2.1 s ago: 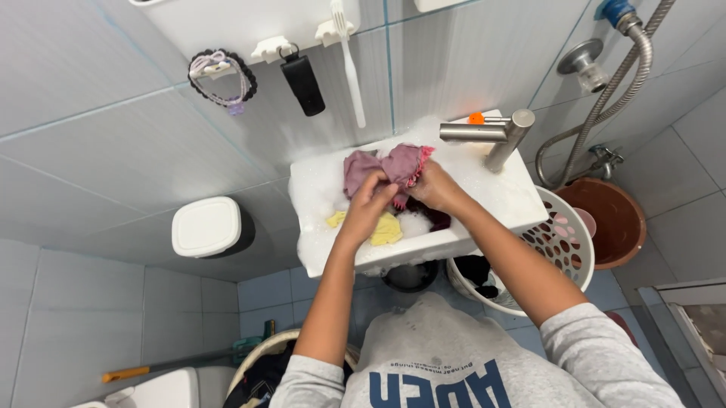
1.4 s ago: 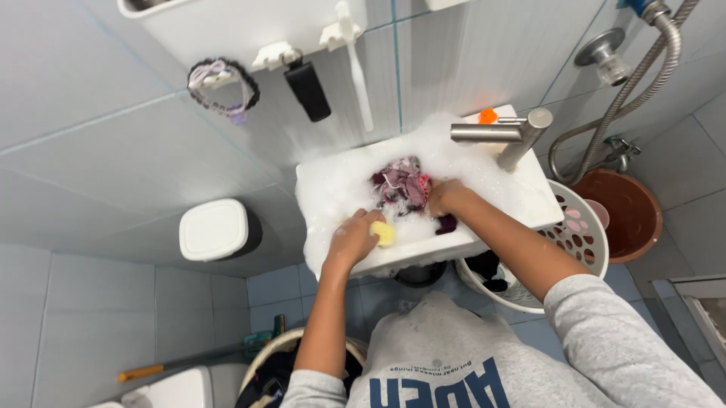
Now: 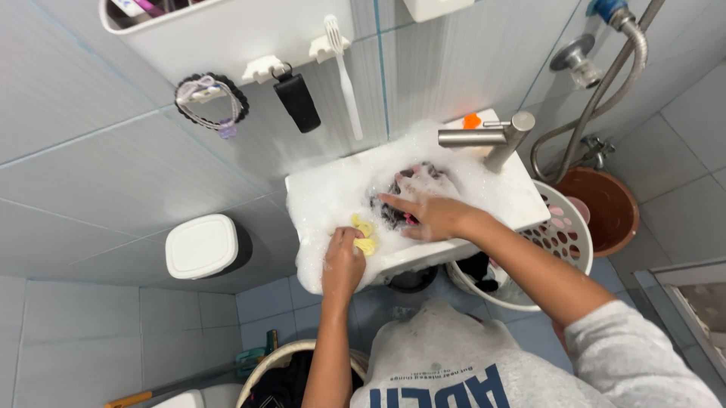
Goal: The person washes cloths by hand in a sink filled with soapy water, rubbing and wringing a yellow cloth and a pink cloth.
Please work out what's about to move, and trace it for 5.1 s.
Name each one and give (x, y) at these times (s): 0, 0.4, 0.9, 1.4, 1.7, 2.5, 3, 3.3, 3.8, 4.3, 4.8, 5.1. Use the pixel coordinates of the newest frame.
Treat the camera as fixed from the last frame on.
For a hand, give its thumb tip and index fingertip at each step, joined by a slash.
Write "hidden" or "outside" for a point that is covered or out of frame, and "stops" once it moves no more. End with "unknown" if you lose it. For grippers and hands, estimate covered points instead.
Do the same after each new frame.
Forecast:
yellow cloth: (363, 237) (364, 240) (355, 227) (352, 222) (367, 234) (368, 216) (366, 223) (377, 241) (379, 222) (379, 205) (350, 223) (371, 220)
pink cloth with bright trim: (415, 190) (408, 194) (431, 198) stops
left hand: (353, 249)/(359, 236) (355, 250)/(359, 237) (355, 229)/(349, 216) (340, 199)/(343, 194) (345, 230)/(349, 211) (308, 221)/(298, 223) (321, 214)/(324, 221) (363, 244)/(357, 237) (332, 212)/(335, 189) (342, 217)/(345, 207) (344, 201)/(347, 195) (347, 220)/(340, 213)
right hand: (409, 226)/(386, 191) (411, 186)/(418, 185) (392, 235)/(384, 228) (368, 216)/(368, 203) (381, 219)/(368, 216) (394, 181)/(378, 191) (381, 169)/(382, 188) (378, 242)/(389, 235) (369, 194)/(374, 197) (369, 171)/(379, 172) (366, 210)/(358, 188) (374, 189)/(370, 182)

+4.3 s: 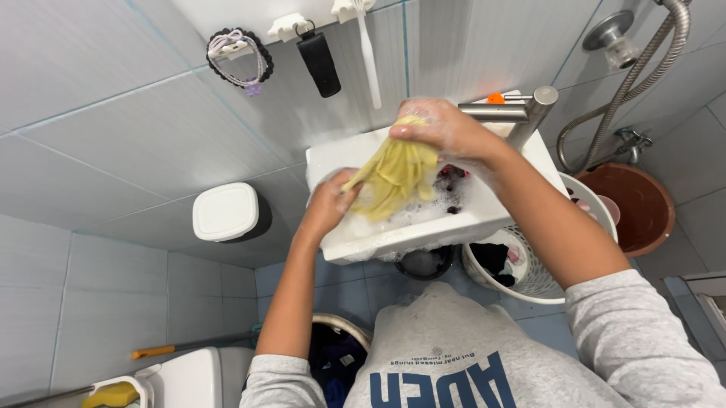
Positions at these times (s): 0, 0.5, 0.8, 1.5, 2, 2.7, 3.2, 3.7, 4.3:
yellow cloth: (396, 173) (366, 191) (387, 191) (407, 224) (400, 178) (392, 203) (381, 193) (398, 181) (389, 192)
left hand: (359, 186)/(362, 177) (361, 169)/(365, 163) (363, 190)/(357, 183) (370, 213)/(372, 206) (360, 176)/(379, 170) (389, 176)/(392, 169) (371, 192)/(369, 175) (365, 189)/(360, 185) (382, 199)/(372, 187)
right hand: (388, 135)/(397, 139) (383, 178)/(376, 158) (392, 160)/(388, 153) (388, 209)/(391, 208) (424, 130)/(408, 132) (361, 161)/(374, 162) (395, 197)/(399, 195) (413, 154)/(401, 160) (389, 201)/(391, 197)

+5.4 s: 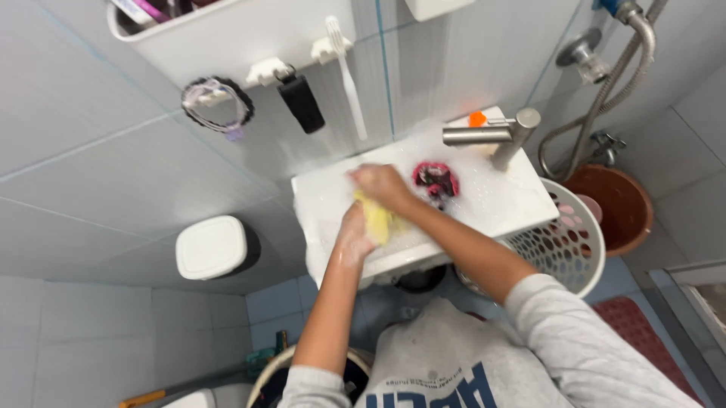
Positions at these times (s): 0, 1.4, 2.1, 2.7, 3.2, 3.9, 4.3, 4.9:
yellow cloth: (374, 218) (383, 203) (399, 205) (382, 208) (403, 190) (380, 224) (388, 219) (389, 232)
left hand: (363, 193)/(378, 190) (377, 232)/(366, 229) (376, 184)/(392, 180) (374, 189)/(373, 187) (385, 217)/(384, 196) (372, 209)/(367, 211) (364, 202)/(364, 201) (373, 181)/(387, 178)
right hand: (349, 182)/(357, 184) (397, 211)/(393, 207) (384, 174)/(389, 168) (382, 202)/(380, 202) (396, 151)/(391, 158) (390, 210)/(400, 210) (396, 182)/(391, 186) (372, 184)/(361, 177)

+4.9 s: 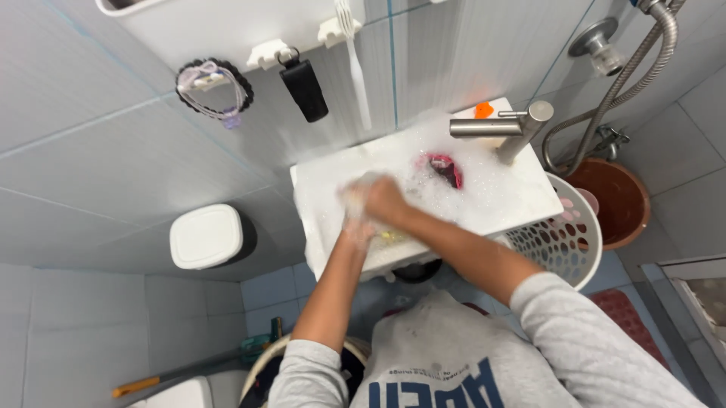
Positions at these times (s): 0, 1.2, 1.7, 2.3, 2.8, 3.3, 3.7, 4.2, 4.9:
yellow cloth: (383, 230) (383, 221) (361, 193) (371, 195) (368, 196) (388, 206) (382, 214) (374, 212) (364, 193)
left hand: (367, 178)/(381, 175) (361, 170)/(377, 168) (335, 162)/(355, 161) (349, 218)/(353, 209) (355, 229)/(354, 219) (371, 228)/(367, 219) (353, 202)/(363, 198) (374, 211)/(369, 203) (358, 187)/(365, 178)
right hand: (366, 181)/(355, 174) (353, 192)/(348, 178) (394, 162)/(386, 179) (395, 197)/(380, 176) (400, 201)/(408, 200) (399, 159)/(398, 169) (390, 196)/(392, 183) (385, 207)/(390, 203) (359, 213)/(368, 211)

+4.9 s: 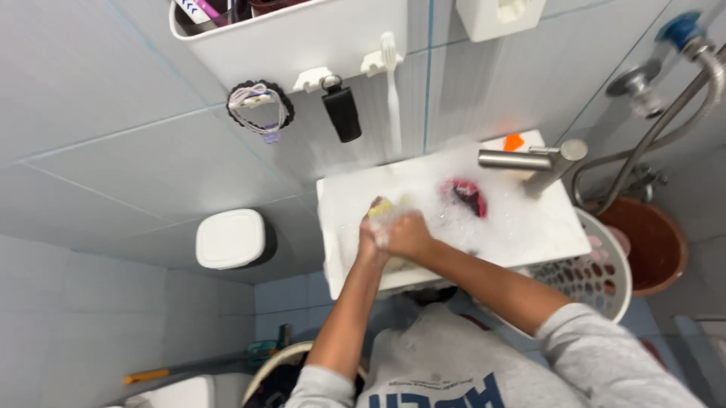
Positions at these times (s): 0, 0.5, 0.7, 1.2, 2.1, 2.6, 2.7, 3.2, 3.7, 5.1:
yellow cloth: (383, 211) (395, 202) (402, 199) (428, 208) (436, 212) (441, 212) (441, 213) (431, 212) (410, 213) (413, 216)
cream soap bar: (520, 175) (520, 175) (520, 175) (520, 175) (520, 175) (520, 175) (520, 175) (555, 170) (412, 206) (427, 219)
left hand: (378, 204)/(385, 197) (393, 199)/(402, 196) (399, 194)/(407, 189) (402, 183)/(415, 190) (411, 195)/(422, 194) (432, 215)/(434, 202) (424, 213)/(428, 204) (413, 226)/(414, 203) (404, 227)/(408, 199) (404, 232)/(411, 203)
right hand: (377, 231)/(386, 229) (388, 217)/(410, 227) (400, 219)/(415, 225) (441, 169)/(430, 184) (460, 201)/(458, 204) (536, 181)/(538, 172) (527, 187)/(530, 175) (551, 178)/(549, 179) (420, 222)/(422, 189) (430, 222)/(427, 196)

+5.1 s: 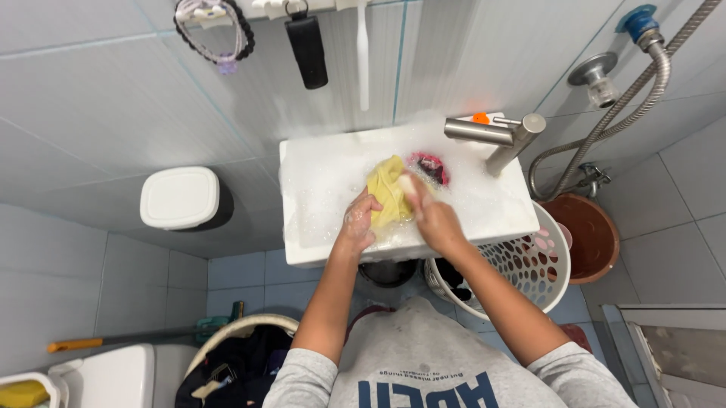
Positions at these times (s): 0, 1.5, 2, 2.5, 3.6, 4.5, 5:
yellow cloth: (388, 190) (390, 188) (396, 187) (397, 192) (396, 191) (389, 213) (390, 206)
cream soap bar: (406, 185) (399, 187) (390, 203) (411, 197) hidden (481, 151) (481, 151)
left hand: (378, 205)/(387, 176) (377, 205)/(390, 176) (375, 205)/(392, 181) (377, 204)/(396, 185) (374, 177)/(393, 174) (379, 187)/(378, 181) (379, 188)/(383, 180)
right hand: (405, 196)/(404, 169) (400, 196)/(395, 173) (402, 197)/(391, 178) (422, 194)/(411, 182) (485, 189)/(474, 180) (376, 184)/(395, 192) (383, 194)/(390, 193)

